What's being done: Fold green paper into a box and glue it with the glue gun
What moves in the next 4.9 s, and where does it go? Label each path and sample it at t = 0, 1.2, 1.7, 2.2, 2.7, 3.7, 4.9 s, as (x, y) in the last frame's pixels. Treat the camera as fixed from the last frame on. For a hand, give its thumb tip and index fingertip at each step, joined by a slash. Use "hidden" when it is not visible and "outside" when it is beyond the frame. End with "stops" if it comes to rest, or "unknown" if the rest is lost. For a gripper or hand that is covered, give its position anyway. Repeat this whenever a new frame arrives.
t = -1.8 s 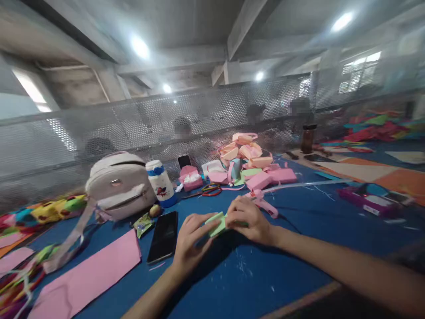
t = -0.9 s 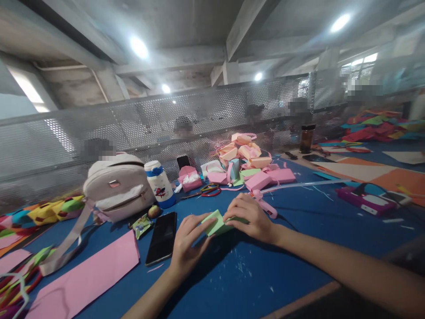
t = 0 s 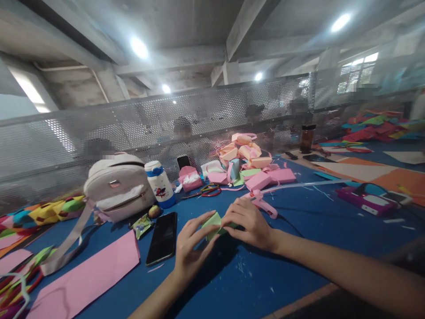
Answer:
folded green paper: (216, 225) (221, 226) (222, 227) (221, 222) (203, 207) (194, 211) (195, 212)
left hand: (216, 233)/(220, 227) (214, 233)/(216, 236) (212, 232)/(215, 235) (206, 223)/(202, 208) (187, 209)/(180, 200) (181, 207)/(181, 206) (181, 207)/(182, 207)
right hand: (223, 225)/(222, 226) (224, 223)/(225, 227) (226, 215)/(227, 220) (242, 196)/(239, 202) (242, 195)/(241, 207) (230, 210)/(228, 209) (235, 212)/(237, 218)

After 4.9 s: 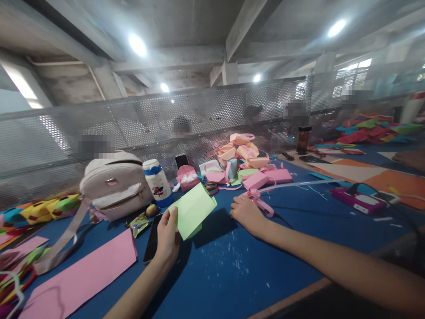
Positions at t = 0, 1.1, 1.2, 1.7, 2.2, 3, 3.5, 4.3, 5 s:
folded green paper: (193, 211) (195, 209) (197, 209) (201, 209) (202, 212) (211, 224) (210, 231) stops
left hand: (179, 206)/(180, 205) (184, 207)/(182, 207) (185, 207)/(182, 207) (186, 207)/(181, 201) (189, 210)/(183, 201) (198, 217)/(197, 206) (198, 216)/(197, 208) (198, 217)/(199, 208) (195, 213)/(195, 207)
right hand: (233, 211)/(234, 217) (221, 230)/(224, 235) (220, 228)/(223, 233) (221, 219)/(224, 221) (231, 201)/(231, 204) (210, 209)/(210, 211) (203, 211)/(204, 211) (204, 209)/(207, 211) (209, 200)/(215, 204)

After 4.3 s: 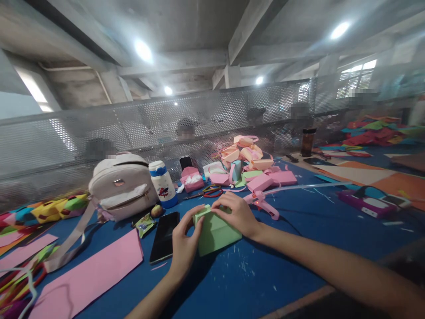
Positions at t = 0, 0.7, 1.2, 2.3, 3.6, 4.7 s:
folded green paper: (216, 231) (216, 228) (215, 228) (215, 227) (212, 225) (206, 223)
left hand: (204, 217)/(205, 209) (201, 214)/(201, 208) (200, 213)/(200, 208) (200, 213)/(200, 208) (198, 211)/(196, 205) (193, 213)/(189, 204)
right hand: (210, 210)/(213, 212) (216, 201)/(221, 205) (218, 201)/(215, 205) (228, 204)/(233, 208) (225, 214)/(223, 214) (224, 225)/(215, 207)

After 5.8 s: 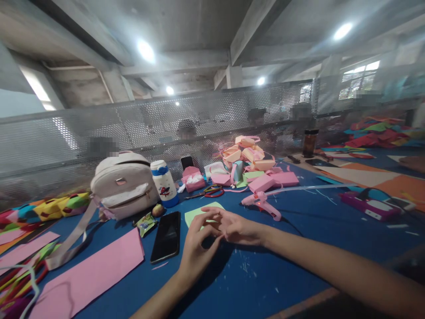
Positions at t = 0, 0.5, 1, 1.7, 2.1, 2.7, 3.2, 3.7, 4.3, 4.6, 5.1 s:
left hand: (219, 232)/(221, 238) (206, 221)/(209, 224) (217, 228)/(215, 232) (211, 223)/(210, 228) (212, 224)/(215, 226) (211, 225)/(220, 216) (203, 216)/(210, 213) (201, 214)/(208, 212) (211, 233)/(197, 202) stops
right hand: (223, 243)/(202, 212) (211, 229)/(209, 239) (215, 216)/(218, 230) (213, 226)/(219, 238) (211, 223)/(215, 236) (215, 211)/(224, 229) (214, 221)/(211, 222) (214, 221)/(219, 228) (214, 215)/(213, 217) (212, 225)/(221, 228) (214, 218)/(217, 227)

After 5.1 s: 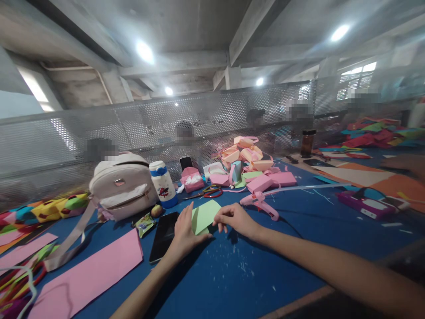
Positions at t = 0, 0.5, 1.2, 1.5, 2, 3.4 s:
left hand: (208, 233)/(194, 203) (208, 233)/(194, 203) (205, 226)/(194, 203) (204, 222)/(192, 202) (204, 222)/(191, 202) (201, 218)/(197, 200)
right hand: (212, 218)/(215, 227) (209, 227)/(219, 231) (215, 210)/(228, 216) (214, 228)/(223, 227) (214, 266)/(209, 274) (201, 276)/(202, 273)

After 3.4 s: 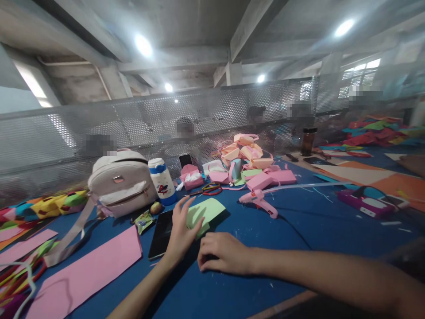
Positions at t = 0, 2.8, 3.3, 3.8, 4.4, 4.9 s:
folded green paper: (204, 214) (205, 215) (207, 212) (204, 210) (215, 214) (222, 227)
right hand: (199, 272)/(201, 269) (267, 291)/(266, 283) (289, 269)/(294, 274) (353, 266)/(364, 274) (223, 211)/(219, 206) (224, 220)/(228, 220)

